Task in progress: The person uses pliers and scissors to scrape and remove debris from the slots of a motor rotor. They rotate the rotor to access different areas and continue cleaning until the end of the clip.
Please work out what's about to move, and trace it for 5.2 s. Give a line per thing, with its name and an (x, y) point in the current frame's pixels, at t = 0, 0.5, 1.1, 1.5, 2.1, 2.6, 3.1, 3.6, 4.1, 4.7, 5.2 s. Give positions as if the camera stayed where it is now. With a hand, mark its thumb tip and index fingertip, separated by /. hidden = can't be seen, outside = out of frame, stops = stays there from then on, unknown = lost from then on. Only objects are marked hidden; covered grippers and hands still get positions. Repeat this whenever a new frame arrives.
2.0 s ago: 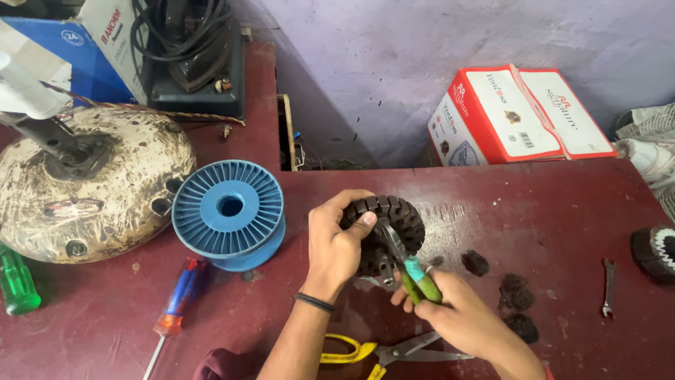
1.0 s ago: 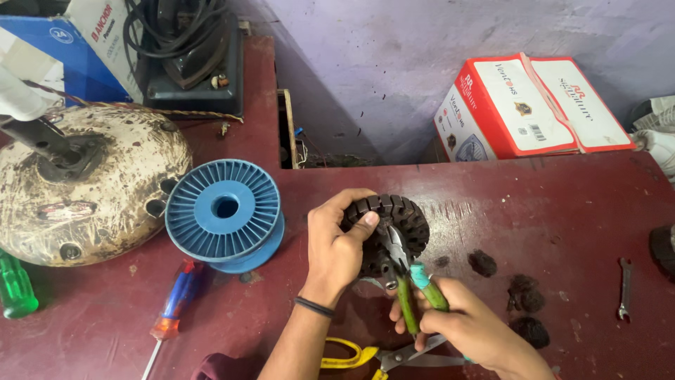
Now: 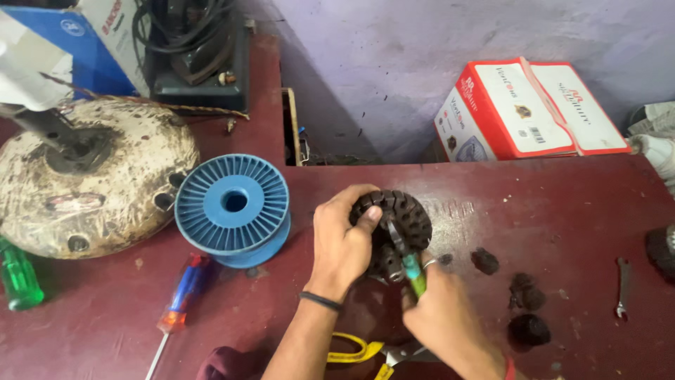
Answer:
green-handled cutting pliers: (410, 266) (406, 263) (410, 261) (412, 262) (412, 272) (414, 266) (414, 266) (408, 272) (407, 267) (422, 266) (397, 314)
left hand: (375, 211)/(374, 190) (371, 205)/(368, 191) (371, 201)/(369, 189) (372, 202)/(368, 189) (373, 207)/(372, 191) (373, 209)/(370, 192) (375, 210)/(372, 194) (374, 212)/(372, 194) (375, 211)/(374, 192) (383, 223)/(373, 190) (381, 223)/(373, 192)
right hand: (407, 292)/(419, 261) (418, 294)/(423, 245) (426, 295)/(405, 268) (427, 296)/(406, 265) (394, 314)/(395, 297) (421, 294)/(405, 275) (421, 297)/(406, 277) (407, 303)/(395, 293) (400, 291)/(403, 275) (446, 306)/(428, 275) (426, 316)/(412, 293)

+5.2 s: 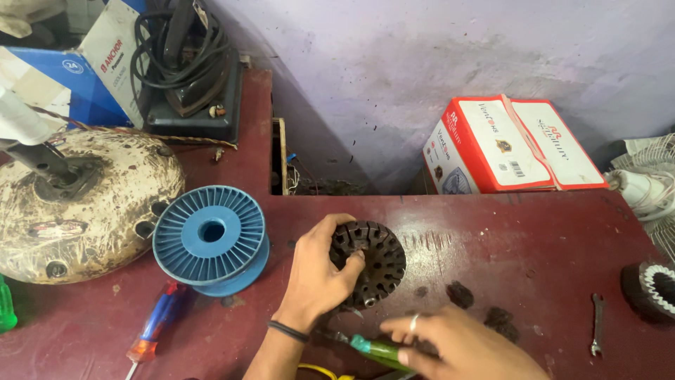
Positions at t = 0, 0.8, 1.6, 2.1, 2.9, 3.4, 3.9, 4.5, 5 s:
green-handled cutting pliers: (371, 347) (370, 323) (370, 323) (370, 323) (370, 323) (363, 327) (379, 366) (419, 302) (450, 287)
left hand: (357, 254)/(350, 223) (365, 252)/(360, 226) (370, 261)/(363, 227) (361, 262)/(363, 225) (367, 264)/(362, 230) (370, 268)/(359, 230) (358, 262)/(356, 229) (356, 237)/(356, 229) (352, 237)/(352, 228)
right hand: (401, 350)/(389, 326) (384, 258)/(393, 234) (379, 256)/(393, 235) (384, 260)/(394, 236) (417, 287)/(422, 256) (387, 361)/(387, 309) (422, 370)/(404, 350) (447, 357)/(412, 301) (472, 326)/(449, 298)

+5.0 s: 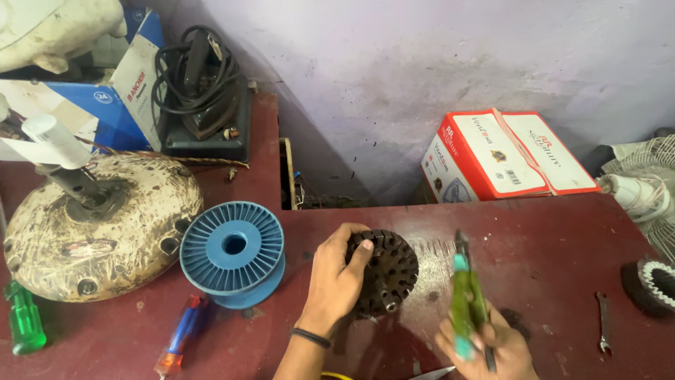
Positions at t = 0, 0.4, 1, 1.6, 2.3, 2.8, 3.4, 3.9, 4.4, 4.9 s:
green-handled cutting pliers: (464, 285) (481, 262) (473, 270) (434, 279) (416, 294) (409, 291) (418, 298) (410, 297) (410, 300) (401, 299)
right hand: (486, 323)/(462, 297) (458, 287)/(486, 259) (490, 271)/(454, 260) (445, 319)/(412, 271) (430, 336)/(406, 280) (421, 334)/(404, 276) (437, 336)/(407, 317) (421, 336)/(398, 314) (409, 330)/(393, 322) (376, 344)/(393, 332)

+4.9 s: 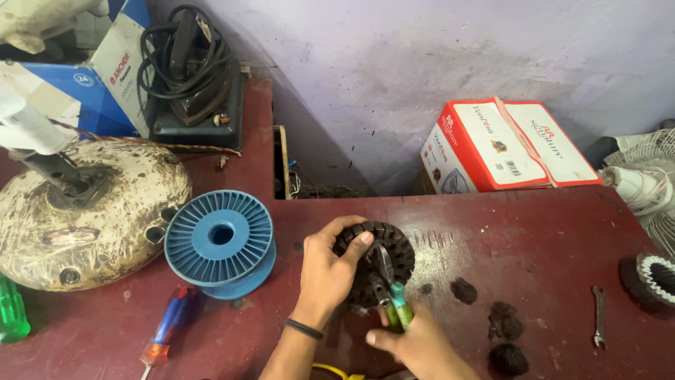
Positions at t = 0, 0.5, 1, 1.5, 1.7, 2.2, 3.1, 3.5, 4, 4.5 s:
green-handled cutting pliers: (394, 292) (396, 288) (397, 288) (398, 298) (399, 310) (401, 294) (410, 297) (402, 297) stops
left hand: (370, 235)/(364, 223) (362, 233)/(359, 224) (362, 230)/(360, 222) (361, 233)/(357, 223) (356, 230)/(355, 223) (363, 233)/(359, 223) (375, 239)/(369, 230) (374, 240)/(367, 231) (377, 242)/(371, 231) (373, 238)/(368, 228)
right hand: (368, 337)/(386, 325) (396, 325)/(385, 321) (401, 330)/(391, 323) (394, 312)/(404, 284) (396, 317)/(398, 300) (411, 331)/(395, 320) (426, 336)/(400, 314) (388, 335)/(390, 324) (384, 322)/(393, 297) (404, 328)/(385, 312)

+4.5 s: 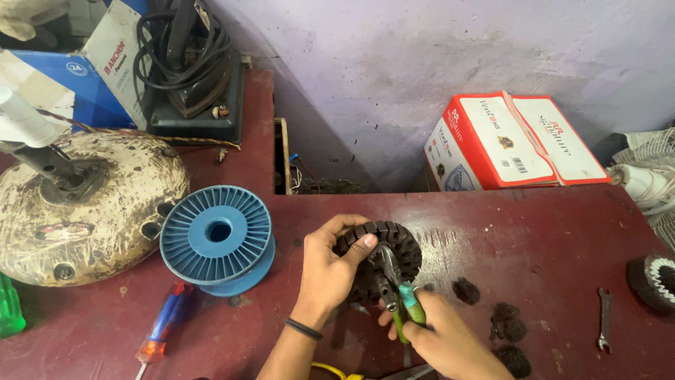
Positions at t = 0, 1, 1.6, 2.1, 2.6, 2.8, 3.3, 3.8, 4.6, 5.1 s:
right hand: (405, 329)/(386, 312) (413, 328)/(396, 317) (403, 319)/(398, 322) (396, 317)/(410, 293) (409, 321)/(395, 313) (414, 325)/(396, 315) (412, 322)/(402, 315) (414, 324)/(406, 315) (372, 345)/(390, 324) (413, 305)/(420, 269)

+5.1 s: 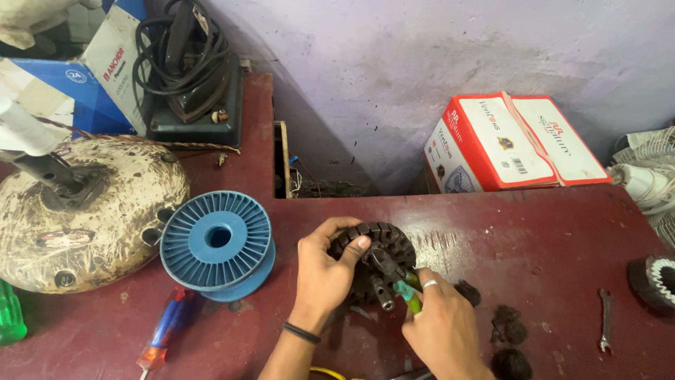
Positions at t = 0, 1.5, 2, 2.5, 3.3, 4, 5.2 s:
green-handled cutting pliers: (401, 286) (409, 299) (397, 299) (400, 300) (411, 281) (409, 287) (413, 288)
left hand: (365, 240)/(360, 227) (373, 244)/(364, 230) (371, 244)/(364, 229) (369, 242)/(361, 228) (382, 255)/(368, 213) (371, 250)/(362, 216) (370, 250)/(367, 218)
right hand: (412, 305)/(418, 269) (423, 333)/(402, 308) (372, 349)/(386, 324) (397, 351)/(390, 317) (428, 324)/(418, 291) (430, 331)/(415, 320) (437, 331)/(407, 302)

